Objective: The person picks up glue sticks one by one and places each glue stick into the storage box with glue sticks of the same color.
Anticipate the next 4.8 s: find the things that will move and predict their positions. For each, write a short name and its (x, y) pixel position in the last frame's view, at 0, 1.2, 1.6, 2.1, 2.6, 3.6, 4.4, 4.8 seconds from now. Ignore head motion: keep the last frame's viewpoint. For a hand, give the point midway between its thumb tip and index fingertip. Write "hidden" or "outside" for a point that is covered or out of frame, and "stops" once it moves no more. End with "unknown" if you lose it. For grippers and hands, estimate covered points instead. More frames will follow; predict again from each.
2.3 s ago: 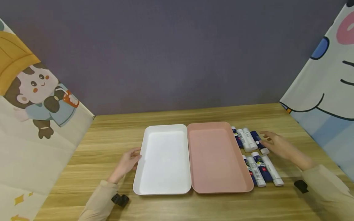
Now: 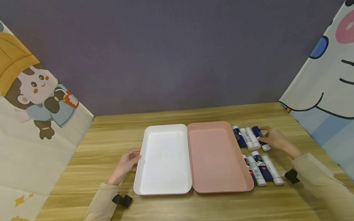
blue glue stick: (261, 138) (236, 127) (221, 127) (204, 127) (191, 128) (172, 132) (169, 140) (169, 141)
right hand: (263, 135) (237, 124) (221, 123) (203, 125) (190, 126) (171, 132) (167, 139) (166, 140)

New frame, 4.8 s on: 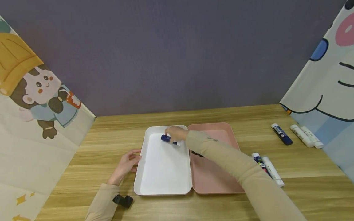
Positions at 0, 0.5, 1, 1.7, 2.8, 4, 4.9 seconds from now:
right hand: (168, 140) (170, 139) (169, 138) (175, 138) (204, 133) (248, 123) (273, 125)

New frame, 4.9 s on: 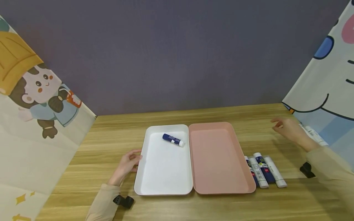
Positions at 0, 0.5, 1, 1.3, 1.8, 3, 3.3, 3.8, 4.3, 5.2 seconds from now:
blue glue stick: (295, 131) (295, 131) (294, 128) (294, 129) (293, 129) (287, 121) (285, 119) (278, 116) (267, 113) (243, 112)
right hand: (276, 125) (287, 126) (295, 129) (297, 130) (299, 132) unknown

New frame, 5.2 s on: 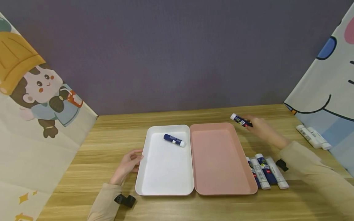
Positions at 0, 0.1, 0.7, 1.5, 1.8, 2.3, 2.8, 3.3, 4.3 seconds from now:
blue glue stick: (242, 121) (239, 121) (220, 123) (200, 127) (193, 128) (183, 132) (177, 138) (174, 144) (172, 150)
right hand: (247, 122) (244, 122) (223, 123) (201, 128) (195, 130) (186, 132) (180, 138) (176, 143) (175, 150)

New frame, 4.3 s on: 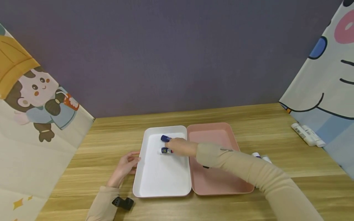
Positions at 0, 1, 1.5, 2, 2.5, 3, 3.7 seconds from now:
blue glue stick: (169, 150) (171, 151) (172, 144) stops
right hand: (172, 151) (172, 148) (177, 147) (189, 144) (205, 137) (224, 132) (252, 130)

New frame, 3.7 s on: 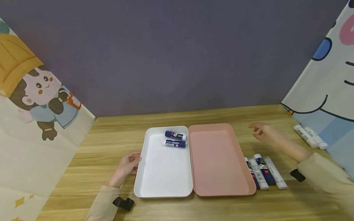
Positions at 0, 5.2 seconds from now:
white glue stick: (306, 136) (288, 129)
right hand: (254, 131) (297, 132)

